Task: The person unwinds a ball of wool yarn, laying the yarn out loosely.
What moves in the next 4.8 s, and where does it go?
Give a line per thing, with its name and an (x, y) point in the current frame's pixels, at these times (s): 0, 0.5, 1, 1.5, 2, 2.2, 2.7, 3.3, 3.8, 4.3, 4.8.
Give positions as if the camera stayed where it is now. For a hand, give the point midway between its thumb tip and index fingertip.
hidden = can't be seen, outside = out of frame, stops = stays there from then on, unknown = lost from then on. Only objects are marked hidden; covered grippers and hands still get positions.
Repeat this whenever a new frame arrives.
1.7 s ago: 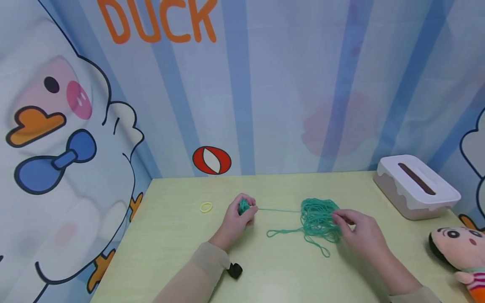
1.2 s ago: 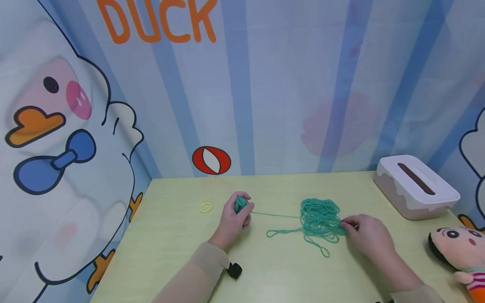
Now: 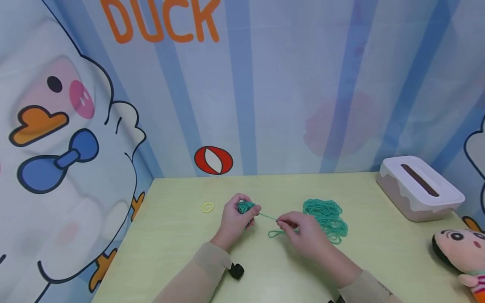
left hand: (255, 200) (257, 200) (253, 195) (247, 193) (249, 193) (249, 193) (249, 192) (254, 196) (253, 200) (251, 197) (255, 200)
right hand: (274, 218) (297, 216) (320, 213) (334, 217) (293, 214) (265, 221) (258, 222) (291, 210) (323, 207) (335, 214) (302, 212)

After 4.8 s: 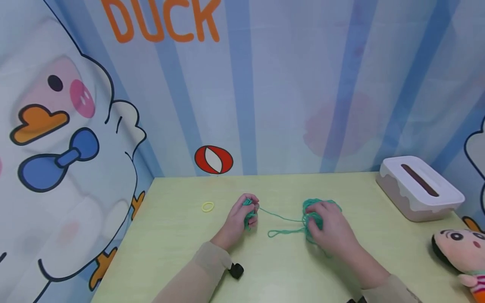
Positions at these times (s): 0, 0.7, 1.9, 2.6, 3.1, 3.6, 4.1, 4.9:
small green yarn ball: (249, 210) (251, 210) (238, 204) (245, 206) (248, 209) (244, 207) (244, 207) (238, 204)
right hand: (302, 211) (269, 207) (332, 210) (291, 207) (263, 208) (277, 206) (308, 206) (331, 216)

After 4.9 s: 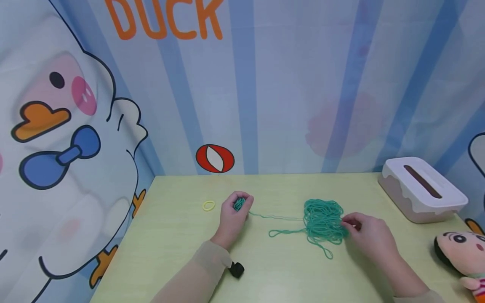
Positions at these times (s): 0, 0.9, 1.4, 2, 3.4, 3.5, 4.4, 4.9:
right hand: (333, 216) (257, 214) (283, 206) (318, 202) (260, 210) (259, 211) (311, 202) (334, 208)

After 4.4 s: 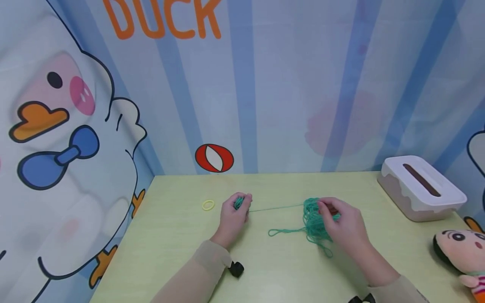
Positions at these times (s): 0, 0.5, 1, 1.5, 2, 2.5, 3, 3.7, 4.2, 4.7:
small green yarn ball: (239, 203) (238, 202) (242, 203) (246, 206) (246, 205) (249, 207) (241, 201) (243, 205) (246, 206) (248, 207)
left hand: (251, 194) (250, 193) (254, 194) (258, 198) (256, 196) (260, 201) (250, 192) (255, 195) (257, 198) (255, 194)
right hand: (311, 201) (333, 207) (319, 206) (262, 206) (285, 199) (318, 199) (336, 204) (329, 205) (281, 208) (269, 206)

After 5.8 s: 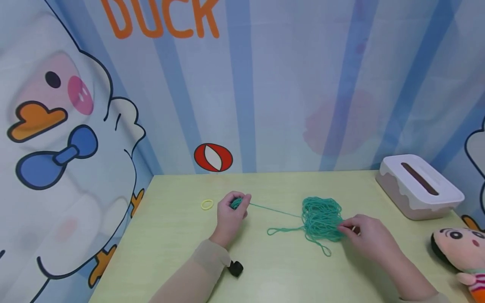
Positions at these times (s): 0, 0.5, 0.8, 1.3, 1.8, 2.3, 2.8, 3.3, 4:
small green yarn ball: (236, 204) (236, 203) (237, 204) (239, 204) (241, 205) (239, 205) (239, 204) (243, 204) (247, 206)
loose green yarn pile: (322, 219) (322, 218) (321, 218) (316, 209) stops
left hand: (248, 193) (248, 194) (248, 194) (251, 194) (253, 196) (251, 195) (251, 195) (254, 196) (258, 198)
right hand: (330, 223) (325, 221) (314, 224) (298, 205) (253, 209) (288, 204) (323, 207) (333, 215) (263, 201)

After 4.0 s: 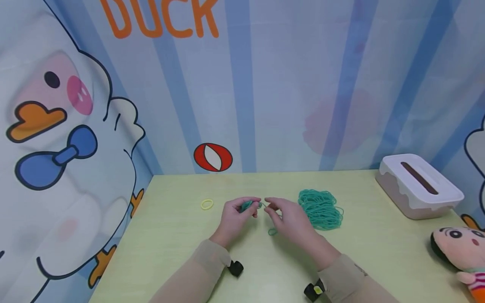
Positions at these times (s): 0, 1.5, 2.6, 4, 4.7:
left hand: (258, 197) (254, 198) (250, 190) (259, 198) (252, 195)
right hand: (263, 201) (294, 200) (330, 215) (276, 203) (298, 198)

